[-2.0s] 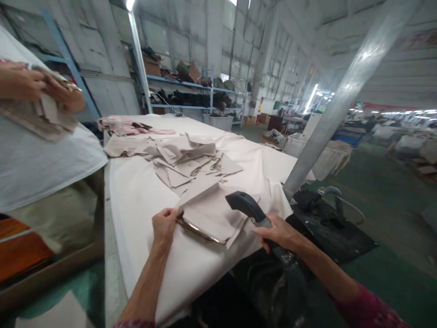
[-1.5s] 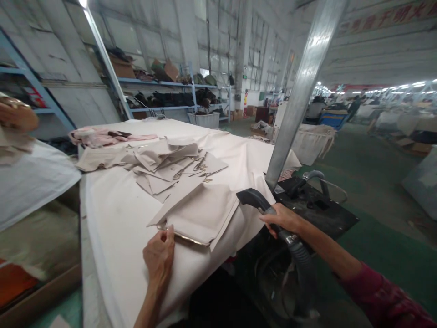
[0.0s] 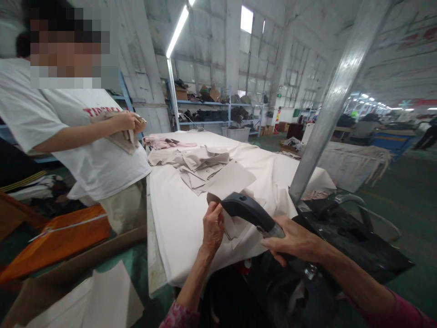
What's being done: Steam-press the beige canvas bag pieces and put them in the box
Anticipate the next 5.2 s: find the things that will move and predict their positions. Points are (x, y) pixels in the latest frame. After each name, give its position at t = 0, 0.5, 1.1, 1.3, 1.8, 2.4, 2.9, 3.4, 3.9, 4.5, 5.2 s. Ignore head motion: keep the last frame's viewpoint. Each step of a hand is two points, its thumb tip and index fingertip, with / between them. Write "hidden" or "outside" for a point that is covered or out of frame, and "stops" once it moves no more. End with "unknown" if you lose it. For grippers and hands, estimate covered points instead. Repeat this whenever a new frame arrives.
dark handheld steamer nozzle with hose: (250, 210) (261, 218) (284, 222) (293, 227) (284, 244) (239, 253) (246, 236) (243, 227) (267, 227) (255, 232) (250, 236)
beige canvas bag piece with flap and gold trim: (234, 193) (241, 195) (207, 196) (201, 181) (212, 213) stops
left hand: (222, 211)/(229, 209) (227, 215)/(235, 215) (190, 179)/(194, 173) (198, 188)/(207, 183) (215, 246)/(224, 238) (201, 232)/(208, 224) (200, 234)/(208, 226) (204, 235)/(210, 228) (225, 212)/(225, 216) (221, 213)/(222, 219) (176, 225)/(171, 227)
right hand: (263, 243)/(271, 250) (276, 257)/(288, 267) (302, 263)/(316, 280) (310, 265)/(322, 283) (299, 279)/(309, 292) (245, 285)/(249, 279) (255, 266)/(259, 268) (252, 256)/(255, 258) (273, 250)/(280, 259) (258, 254)/(267, 265) (260, 268)/(272, 279)

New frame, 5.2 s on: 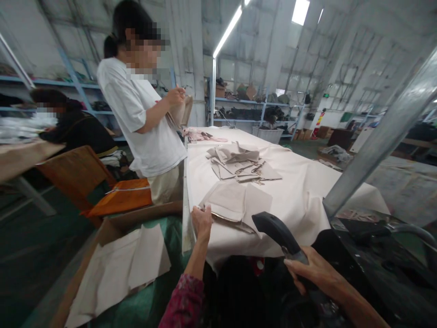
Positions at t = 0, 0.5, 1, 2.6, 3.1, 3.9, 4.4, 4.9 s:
dark handheld steamer nozzle with hose: (277, 231) (268, 227) (271, 229) (344, 261) (353, 270) (306, 258) (268, 237) (271, 228)
beige canvas bag piece with flap and gold trim: (236, 202) hidden hidden (229, 212) (255, 176) (221, 211) (218, 208) (217, 208)
right hand: (285, 261)/(295, 276) (276, 261)/(284, 274) (282, 269)/(288, 279) (358, 321)/outside (365, 320)/outside (317, 296)/(328, 313) (272, 260)/(279, 268) (275, 252)/(286, 269)

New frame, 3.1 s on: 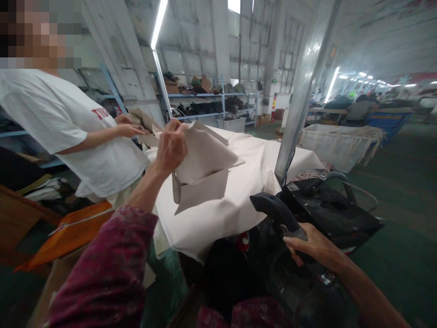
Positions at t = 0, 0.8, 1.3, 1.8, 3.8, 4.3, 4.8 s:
dark handheld steamer nozzle with hose: (277, 210) (254, 216) (228, 212) (229, 204) (235, 197) (218, 181) (209, 173)
beige canvas bag piece with flap and gold trim: (201, 164) (187, 205) (185, 205) (185, 205) hidden (185, 206) (185, 205)
left hand: (183, 136)/(191, 130) (209, 223)/(212, 214) stops
right hand: (283, 238)/(292, 250) (261, 238)/(270, 246) (232, 228)/(239, 232) (233, 221)/(243, 230) (239, 215)/(246, 223) (221, 192)/(227, 198) (209, 182)/(215, 187)

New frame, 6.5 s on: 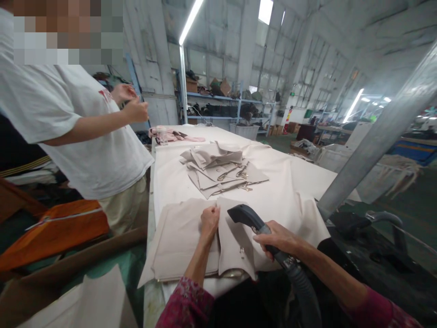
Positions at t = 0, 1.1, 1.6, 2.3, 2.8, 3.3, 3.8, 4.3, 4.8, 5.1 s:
dark handheld steamer nozzle with hose: (251, 218) (289, 235) (281, 225) (296, 236) (296, 282) (274, 280) (282, 226) (263, 206) (264, 215) (263, 217)
beige canvas bag piece with flap and gold trim: (197, 241) hidden (93, 306) (93, 306) (93, 306) hidden hidden hidden hidden hidden
beige canvas bag piece with flap and gold clasps: (218, 178) (218, 178) (218, 178) (224, 209) (224, 232) (221, 226) (218, 225) (215, 227) stops
right hand: (254, 238)/(263, 249) (295, 262)/(303, 277) (285, 247)/(288, 258) (304, 265)/(317, 283) outside (290, 325)/(298, 327) (283, 247)/(292, 257) (262, 221)/(269, 229) (265, 231)/(274, 240) (266, 234)/(275, 243)

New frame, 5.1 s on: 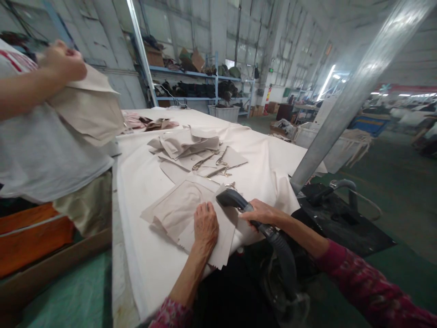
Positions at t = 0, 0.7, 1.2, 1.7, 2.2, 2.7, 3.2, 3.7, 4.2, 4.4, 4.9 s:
dark handheld steamer nozzle with hose: (237, 200) (245, 196) (244, 196) (245, 200) (251, 202) (252, 188) (280, 221) (278, 237) (258, 270) (252, 270) (270, 234)
beige canvas bag piece with flap and gold clasps: (191, 217) (193, 216) (197, 214) (197, 210) (197, 212) (201, 211) (204, 212) (210, 216) (206, 218) (205, 216) (203, 230)
left hand: (211, 213)/(212, 206) (213, 213)/(215, 209) (223, 220)/(227, 219) (225, 221)/(229, 221) (225, 220)/(229, 220) (224, 219)/(228, 217) (210, 206)/(211, 209) (175, 255)/(175, 248) (222, 265)/(221, 267) (223, 265)/(220, 264) (209, 284)/(202, 291)
right hand: (240, 217)/(249, 224) (247, 212)/(256, 221) (248, 215)/(258, 223) (248, 216)/(258, 224) (255, 221)/(266, 231) (252, 207)/(262, 217) (286, 249)/(299, 263) (289, 271)/(297, 278) (278, 316)/(281, 310) (271, 316)/(275, 311) (278, 267)/(291, 279)

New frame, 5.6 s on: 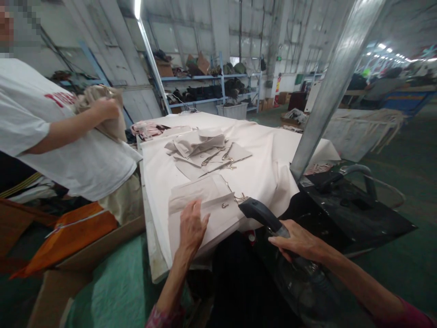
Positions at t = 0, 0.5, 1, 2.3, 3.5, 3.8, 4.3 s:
dark handheld steamer nozzle with hose: (263, 214) (273, 214) (272, 221) (261, 208) (235, 185) (241, 177) (234, 186)
beige canvas bag piece with flap and gold clasps: (203, 210) (176, 195) (192, 220) (190, 226) (193, 237) stops
left hand: (205, 214)/(200, 202) (186, 183)/(187, 183) (214, 235)/(218, 224) (210, 241)/(210, 240) (212, 211)/(220, 204) stops
right hand: (269, 239)/(279, 246) (280, 239)/(292, 250) (281, 248)/(294, 259) (266, 231)/(279, 242) (235, 195)/(243, 201) (243, 191)/(253, 198) (236, 197)/(244, 202)

